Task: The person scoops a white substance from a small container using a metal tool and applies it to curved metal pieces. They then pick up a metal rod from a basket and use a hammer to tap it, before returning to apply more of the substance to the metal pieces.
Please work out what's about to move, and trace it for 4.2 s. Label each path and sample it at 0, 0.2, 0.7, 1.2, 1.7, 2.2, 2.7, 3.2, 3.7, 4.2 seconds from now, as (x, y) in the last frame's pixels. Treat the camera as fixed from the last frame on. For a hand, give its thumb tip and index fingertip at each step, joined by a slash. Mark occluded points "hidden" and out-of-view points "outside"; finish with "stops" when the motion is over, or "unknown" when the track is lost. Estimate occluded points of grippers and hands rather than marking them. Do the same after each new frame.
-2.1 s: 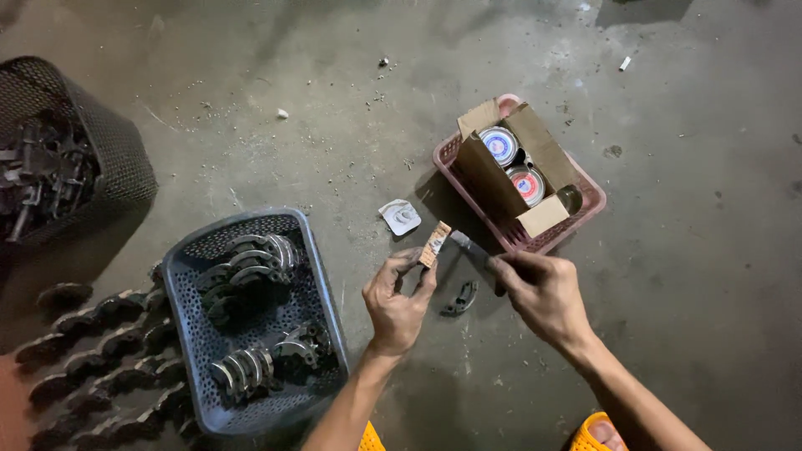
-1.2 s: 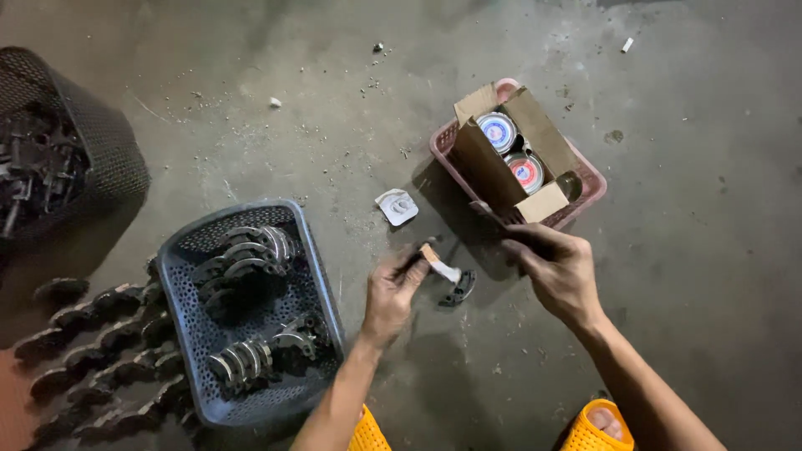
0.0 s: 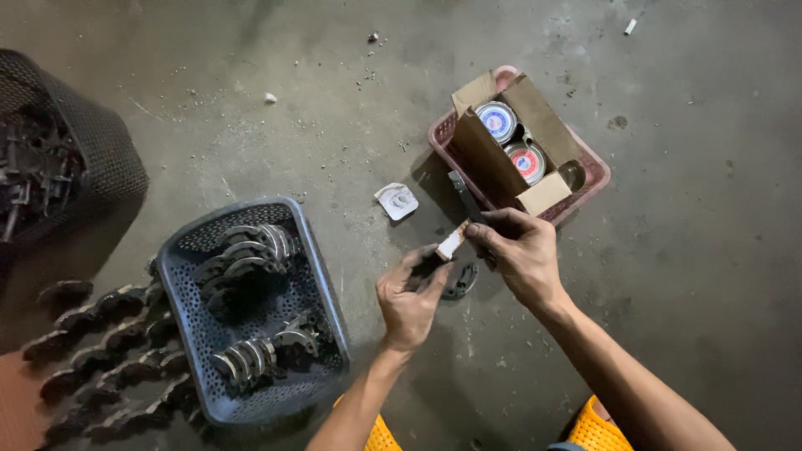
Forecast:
flat metal spatula blade: (467, 200) (463, 200) (445, 244) (458, 255) (470, 227) (479, 218) (459, 249) (466, 237) (461, 244) (455, 245)
small curved lining pad with white paste: (452, 241) (448, 238) (431, 229) (428, 232) (432, 236) (435, 237) (431, 235) stops
left hand: (455, 264)/(441, 250) (445, 259)/(431, 250) (428, 250)/(414, 247) (428, 253)/(414, 257) (429, 258)/(415, 262) (429, 261)/(417, 263) (430, 256)/(416, 257) stops
right hand: (468, 228)/(475, 222) (473, 225)/(473, 223) (461, 256)/(465, 268) (470, 262)/(466, 265) (488, 243)/(482, 243) (502, 231)/(501, 237) (477, 261)/(481, 271) (482, 244)/(480, 248) (478, 256)/(477, 263) (464, 254)/(466, 248)

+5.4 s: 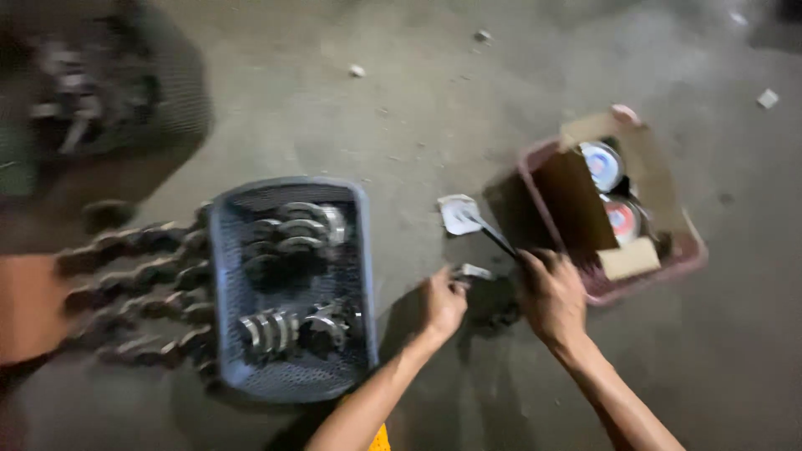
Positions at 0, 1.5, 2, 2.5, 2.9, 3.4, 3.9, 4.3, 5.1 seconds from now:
black mesh basket of metal clamps: (107, 81) (54, 64) (46, 59) (46, 56) (41, 58) (44, 60) (49, 60) (69, 69) (60, 63)
left hand: (460, 286)/(460, 283) (132, 122)/(101, 89) (129, 70)/(132, 42) (174, 58)/(189, 61) outside (105, 55)/(94, 56) (8, 58)/(17, 60) (90, 80)/(70, 62) (81, 43)/(84, 43)
right hand: (516, 281)/(520, 252) (182, 124)/(172, 120) (168, 117)/(174, 124) (172, 118)/(178, 121) (168, 122)/(169, 119) (171, 125)/(171, 121) (175, 127)/(175, 122) (193, 130)/(194, 129) (182, 126)/(177, 122)

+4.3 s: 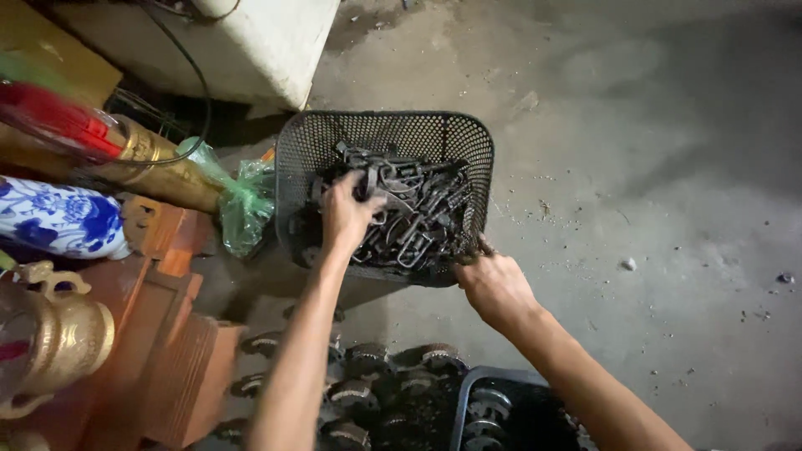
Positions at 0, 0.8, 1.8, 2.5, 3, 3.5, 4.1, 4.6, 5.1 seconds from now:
left hand: (390, 205)/(376, 183) (428, 194)/(422, 188) (407, 267)/(430, 245) (341, 190)/(332, 176) (354, 219)/(348, 226) (346, 226)/(349, 214) (349, 225)/(350, 217) (345, 223)/(334, 210) (345, 220)/(343, 214)
right hand: (463, 279)/(462, 276) (464, 278)/(458, 270) (469, 281)/(464, 277) (471, 271)/(451, 228) (471, 243)/(456, 239) (424, 280)/(411, 270) (475, 213)/(465, 210) (426, 127)/(436, 130) (444, 241)/(443, 231)

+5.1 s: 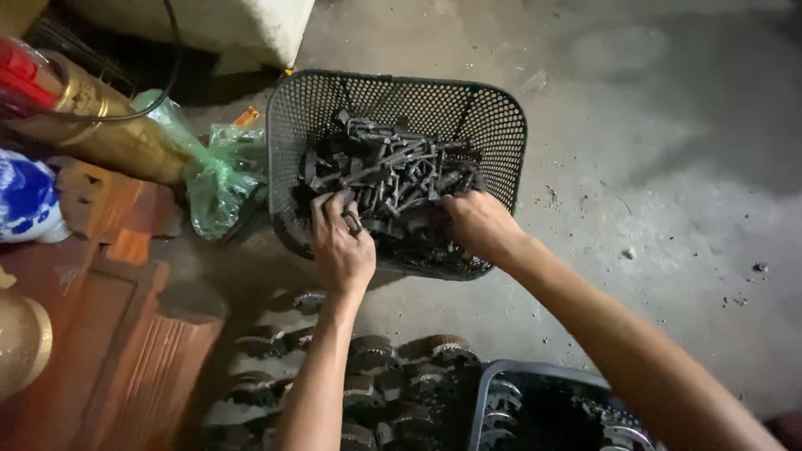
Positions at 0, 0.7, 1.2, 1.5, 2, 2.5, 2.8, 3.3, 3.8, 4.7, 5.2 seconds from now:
metal loop clamp with bolt: (352, 222) (353, 224) (355, 220) (352, 222) (350, 215) (346, 218) (346, 220) (328, 220) (326, 220) hidden hidden
left hand: (355, 202)/(351, 195) (353, 203)/(352, 198) (356, 202)/(355, 197) (355, 203)/(353, 197) (353, 203)/(349, 197) (351, 201)/(348, 196) (351, 206)/(348, 200) (332, 205)/(329, 199) (329, 203)/(328, 199) (324, 185)/(325, 177) (345, 188)/(341, 177)
right hand: (454, 228)/(451, 216) (458, 211)/(450, 203) (425, 168)/(435, 150) (471, 198)/(473, 189) (456, 200)/(470, 205) (502, 142)/(500, 148) (455, 197)/(459, 186) (401, 233)/(384, 203) (464, 230)/(464, 206) (456, 226)/(464, 217) (437, 225)/(457, 173)

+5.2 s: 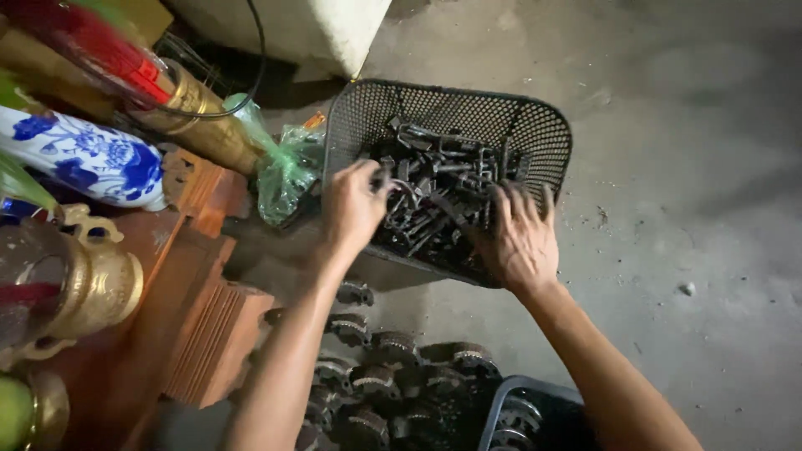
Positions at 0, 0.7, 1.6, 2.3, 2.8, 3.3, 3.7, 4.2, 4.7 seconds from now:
metal loop clamp with bolt: hidden hidden hidden (322, 259) outside outside outside stops
metal loop clamp with bolt: hidden hidden hidden (347, 234) outside outside outside outside outside
dark curved metal strip: hidden hidden hidden (551, 224) outside outside outside stops
black mesh basket of metal clamps: (445, 180) (444, 181) (435, 184) (572, 308) stops
left hand: (388, 189)/(386, 178) (427, 205)/(442, 195) (312, 215)/(310, 216) (336, 217)/(332, 221) outside outside outside outside outside
right hand: (473, 232)/(498, 184) (493, 227)/(510, 224) (492, 233)/(499, 230) (537, 226)/(545, 229) outside outside outside outside outside

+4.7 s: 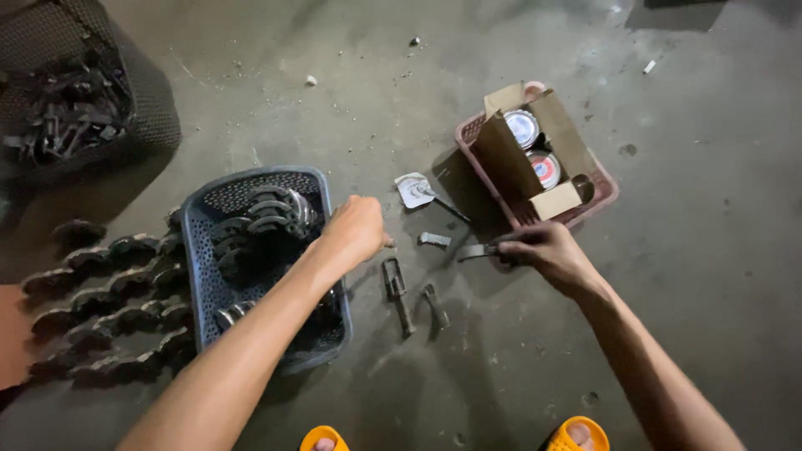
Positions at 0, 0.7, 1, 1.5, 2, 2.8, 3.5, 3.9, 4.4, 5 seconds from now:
curved metal clutch shoe: (482, 252) (458, 211) (421, 213) (412, 224) (415, 219) (379, 227) (376, 236) (375, 235) (383, 232) (376, 237)
metal loop clamp with bolt: (386, 242) (350, 151) (361, 157) (426, 187) (407, 197) (380, 203) (386, 216) (387, 211) (388, 204) (399, 215)
left hand: (387, 245)/(372, 233) (370, 207)/(368, 171) (382, 216)/(381, 178) (420, 227)/(408, 195) (390, 206)/(410, 199) (358, 223)/(369, 213) (353, 231)/(364, 222) (353, 231)/(365, 225) (356, 228)/(369, 214) (352, 241)/(368, 225)
right hand: (500, 252)/(500, 247) (501, 242)/(492, 233) (462, 243)/(454, 237) (422, 187)/(423, 158) (391, 193)/(391, 175) (434, 243)/(428, 213) (410, 229)/(417, 223) (412, 230)/(416, 230) (467, 210)/(477, 200) (413, 271)/(416, 244)

